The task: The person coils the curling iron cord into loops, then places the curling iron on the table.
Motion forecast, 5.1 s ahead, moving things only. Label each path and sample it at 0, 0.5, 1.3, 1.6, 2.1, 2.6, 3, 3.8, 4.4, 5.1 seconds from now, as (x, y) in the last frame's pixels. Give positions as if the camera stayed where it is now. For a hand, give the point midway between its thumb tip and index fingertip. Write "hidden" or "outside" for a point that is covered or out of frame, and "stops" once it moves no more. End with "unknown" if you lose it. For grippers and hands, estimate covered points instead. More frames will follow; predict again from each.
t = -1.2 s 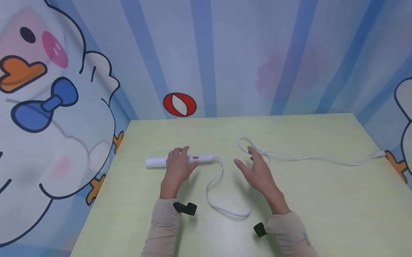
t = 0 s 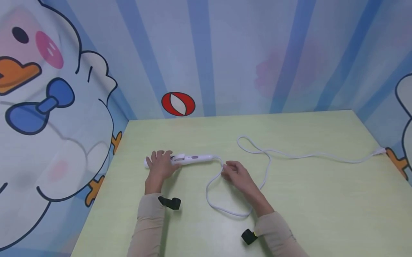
white curling iron with cord: (180, 160) (179, 160) (180, 157) (184, 156) (193, 157) (200, 163) (203, 166) (201, 168) (195, 158) (194, 151)
left hand: (178, 156) (179, 157) (182, 155) (187, 154) (198, 156) (200, 163) (204, 165) (202, 166) (196, 158) (195, 150)
right hand: (223, 161) (219, 165) (216, 163) (215, 161) (218, 159) (220, 158) (226, 156) (233, 147) (234, 144) (231, 147)

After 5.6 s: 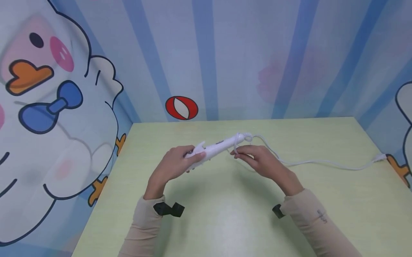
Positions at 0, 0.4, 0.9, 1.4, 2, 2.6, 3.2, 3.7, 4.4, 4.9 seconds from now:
white curling iron with cord: (200, 154) (202, 160) (204, 171) (201, 166) (192, 147) (202, 157) (205, 164) (203, 159) (200, 140) (204, 143)
left hand: (202, 154) (202, 160) (206, 172) (203, 167) (194, 150) (204, 159) (206, 167) (205, 163) (200, 143) (204, 147)
right hand: (232, 154) (236, 152) (239, 152) (237, 150) (229, 152) (233, 153) (235, 150) (240, 145) (233, 145) (233, 147)

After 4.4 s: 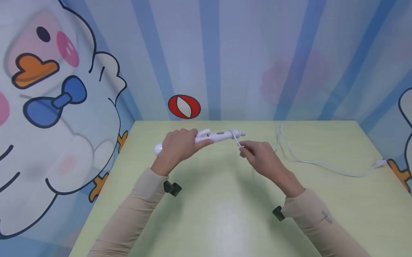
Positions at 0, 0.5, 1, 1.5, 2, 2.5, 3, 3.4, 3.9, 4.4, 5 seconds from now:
white curling iron with cord: (202, 139) (206, 143) (209, 156) (209, 160) (208, 153) (207, 145) (207, 142) (211, 149) (212, 161) (209, 162) (207, 147)
left hand: (202, 143) (207, 146) (211, 160) (209, 163) (209, 156) (208, 149) (208, 146) (214, 152) (215, 165) (209, 166) (206, 149)

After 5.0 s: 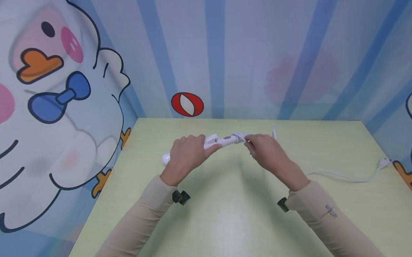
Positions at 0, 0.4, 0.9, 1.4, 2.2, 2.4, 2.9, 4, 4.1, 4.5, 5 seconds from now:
white curling iron with cord: (210, 146) (211, 138) (211, 140) (216, 151) (213, 145) (213, 144) (208, 139) (216, 156) (217, 158) (217, 166) (214, 161)
left hand: (209, 148) (211, 142) (214, 142) (218, 153) (212, 149) (211, 149) (208, 143) (219, 161) (219, 163) (218, 170) (214, 165)

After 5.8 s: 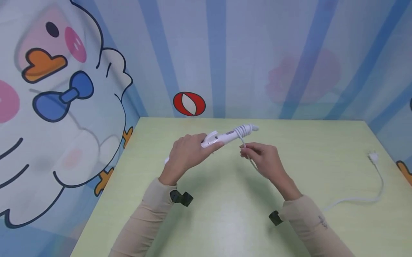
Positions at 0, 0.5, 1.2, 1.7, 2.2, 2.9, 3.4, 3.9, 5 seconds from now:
white curling iron with cord: (211, 141) (216, 148) (220, 166) (217, 165) (216, 151) (216, 143) (221, 147) (223, 164) (218, 156)
left hand: (212, 146) (218, 153) (220, 170) (218, 168) (217, 154) (218, 147) (223, 152) (225, 168) (221, 158)

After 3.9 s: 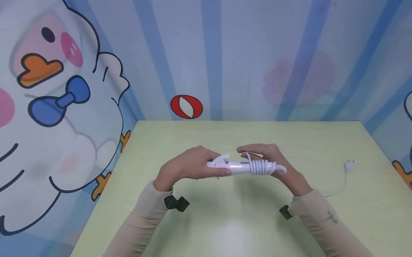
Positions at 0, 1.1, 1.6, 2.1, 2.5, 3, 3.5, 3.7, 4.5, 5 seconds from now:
white curling iron with cord: (220, 166) (216, 158) (209, 150) (213, 151) (216, 153) (221, 159) (222, 166) (222, 169) (214, 145) (213, 136)
left hand: (222, 170) (218, 161) (216, 148) (219, 149) (222, 152) (226, 159) (228, 167) (227, 169) (218, 144) (217, 136)
right hand: (238, 153) (240, 146) (233, 153) (236, 152) (239, 149) (240, 146) (240, 141) (241, 139) (239, 139) (238, 147)

